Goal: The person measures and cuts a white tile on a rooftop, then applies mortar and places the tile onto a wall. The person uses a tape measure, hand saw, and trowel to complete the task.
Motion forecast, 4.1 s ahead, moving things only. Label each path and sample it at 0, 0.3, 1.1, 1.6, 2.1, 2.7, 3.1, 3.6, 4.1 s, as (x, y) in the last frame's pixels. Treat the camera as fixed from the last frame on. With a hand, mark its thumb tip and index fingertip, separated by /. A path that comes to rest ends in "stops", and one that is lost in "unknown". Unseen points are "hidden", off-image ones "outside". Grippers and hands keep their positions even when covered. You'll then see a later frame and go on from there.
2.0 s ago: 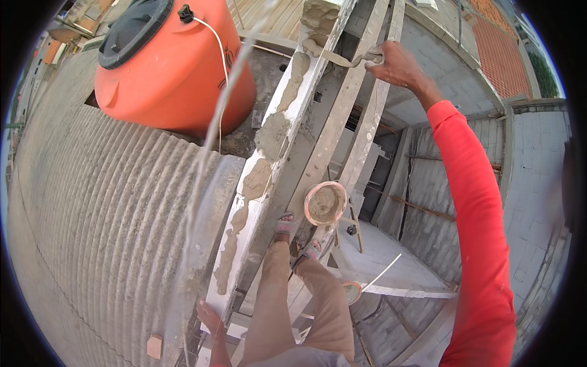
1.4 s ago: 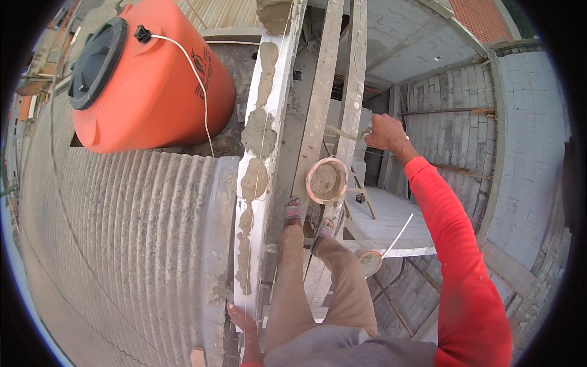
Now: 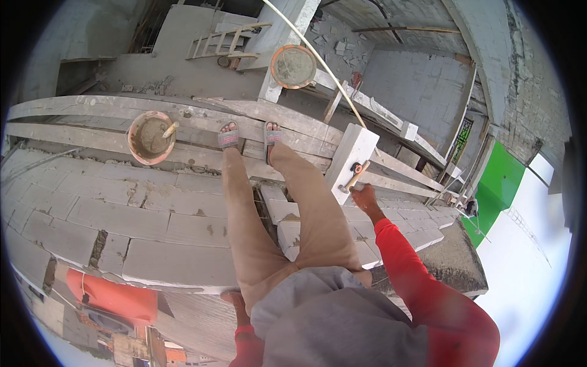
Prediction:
hammer with wooden handle: (355, 178) (355, 178) (351, 178) (361, 163) (347, 134) (315, 72) (309, 111) (294, 133) (294, 133)
orange and black tape measure: (357, 168) (357, 168) (357, 168) (355, 166) (343, 141) (326, 100) (313, 73) stops
white rectangular block: (352, 162) (352, 162) (352, 162) (352, 162) (352, 162) (352, 162) (352, 162) (351, 159) (341, 159)
left hand: (220, 286)/(221, 284) (213, 285)/(212, 285) (244, 159)/(230, 154) (279, 177)/(272, 180) (272, 171)/(267, 175) (274, 151)/(271, 154) (269, 153)/(266, 157) (289, 151)/(282, 153) (351, 156)/(333, 152)
right hand: (351, 190)/(355, 195) (343, 211)/(345, 215) (342, 186)/(347, 187) (352, 167)/(353, 173) (337, 144)/(342, 145) (312, 77)/(317, 77) (300, 120)/(304, 125) (332, 161)/(334, 165) (347, 179)/(342, 183)

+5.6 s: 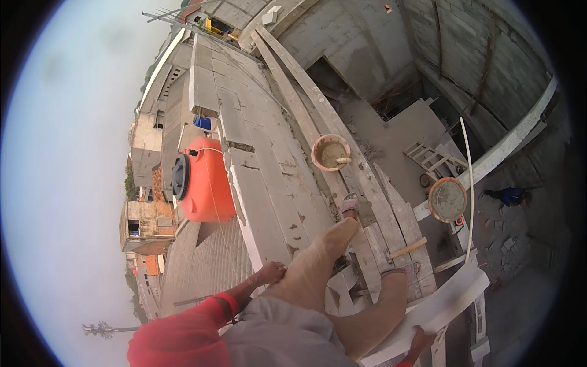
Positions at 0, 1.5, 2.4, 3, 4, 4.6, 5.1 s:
white rectangular block: (436, 314) (164, 186) (203, 164) (203, 149) (213, 155) (213, 162) (196, 177)
left hand: (287, 269)/(284, 268) (166, 189)/(167, 198) (213, 168)/(203, 176) (211, 149)/(203, 160) (207, 148)/(206, 153) (191, 169)/(193, 163) (192, 154)/(189, 151)
right hand: (417, 328)/(434, 328) (323, 176)/(330, 181) (418, 307)/(419, 311) (405, 318)/(409, 319) (353, 271)/(361, 276) (382, 271)/(388, 273) (414, 242)/(416, 240)

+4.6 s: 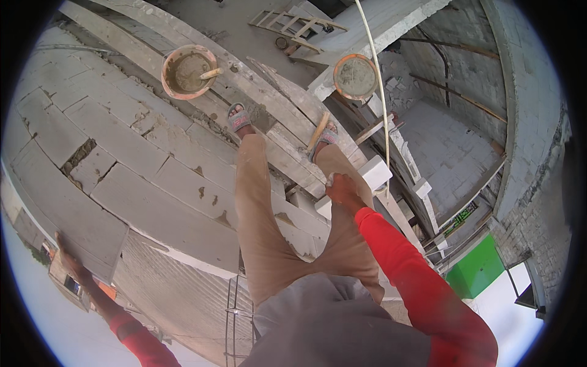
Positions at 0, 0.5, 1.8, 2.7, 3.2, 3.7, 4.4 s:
hammer with wooden handle: (317, 133) (319, 139) (51, 152) (97, 207) (128, 230) (190, 183) (103, 191)
white rectangular block: (69, 211) (73, 255) (44, 216) (60, 221) (60, 218) (57, 219) (55, 214)
left hand: (63, 248)/(57, 233) (49, 239)/(43, 232) (64, 226)/(72, 238) (63, 221)/(72, 233) (62, 220)/(72, 232) (139, 268)/(149, 261) (84, 244)/(104, 239)
right hand: (329, 184)/(334, 182) (326, 125)/(327, 122) (48, 152)/(58, 164) (97, 205)/(115, 219) (129, 229)/(148, 241) (205, 186)/(225, 200) (103, 194)/(130, 207)

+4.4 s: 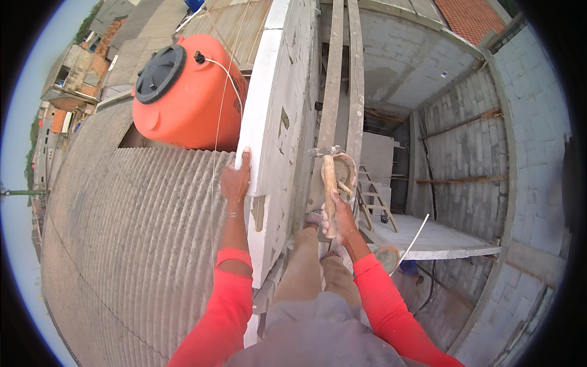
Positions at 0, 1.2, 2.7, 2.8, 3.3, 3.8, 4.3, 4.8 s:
hammer with wooden handle: (329, 183) (290, 44) (330, 254) (363, 263) (347, 233) (345, 223) stops
white rectangular block: (261, 110) (263, 116) (256, 161) (252, 156) (243, 146) (252, 144) (261, 142) (261, 142)
left hand: (249, 151)/(241, 166) (251, 152)/(245, 169) (245, 149)/(234, 163) (243, 147)/(234, 164) (221, 162)/(209, 137) unknown
right hand: (334, 187)/(325, 205) (291, 54)/(311, 65) (342, 270)/(353, 265) (365, 278)/(376, 278) (342, 247)/(347, 249) (323, 263)/(326, 264) (321, 291)/(323, 294) (367, 279)/(374, 281)

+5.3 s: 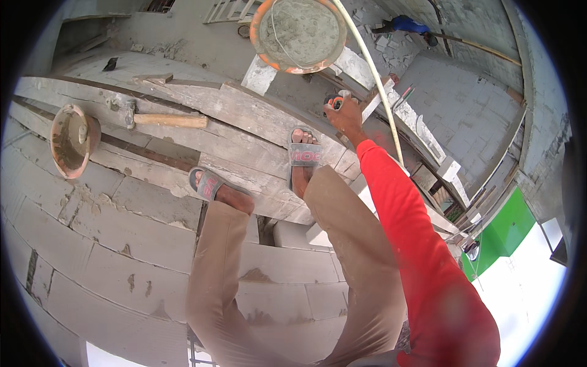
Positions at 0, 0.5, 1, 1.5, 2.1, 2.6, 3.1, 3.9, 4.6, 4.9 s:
orange and black tape measure: (335, 103) (246, 360) outside outside hidden hidden hidden hidden hidden hidden
left hand: (79, 344)/(72, 342) outside/(197, 346) outside outside outside outside outside outside/(158, 358) stops
right hand: (325, 108)/(343, 97) outside/(248, 345) outside outside unknown

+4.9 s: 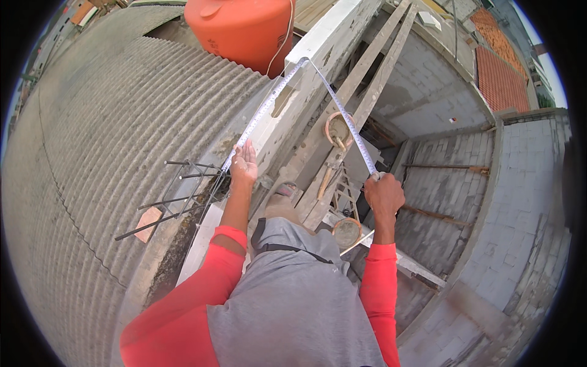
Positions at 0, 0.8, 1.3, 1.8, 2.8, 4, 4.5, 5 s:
orange and black tape measure: (378, 178) (383, 232) (338, 342) (299, 309) (327, 291) (339, 253) (296, 274) (290, 277)
left hand: (236, 145)/(239, 142) (233, 133)/(238, 135) (334, 90)/(329, 98) (401, 195)/(390, 191) (333, 293)/(321, 290) (330, 253)/(334, 246) (291, 277)/(295, 276) (286, 278)/(289, 277)
right hand: (375, 182)/(381, 185) (378, 232)/(381, 238) (310, 339)/(309, 334) (300, 309)/(297, 303) (328, 300)/(320, 292) (267, 258)/(266, 253) (236, 247)/(225, 244) (225, 253)/(215, 246)

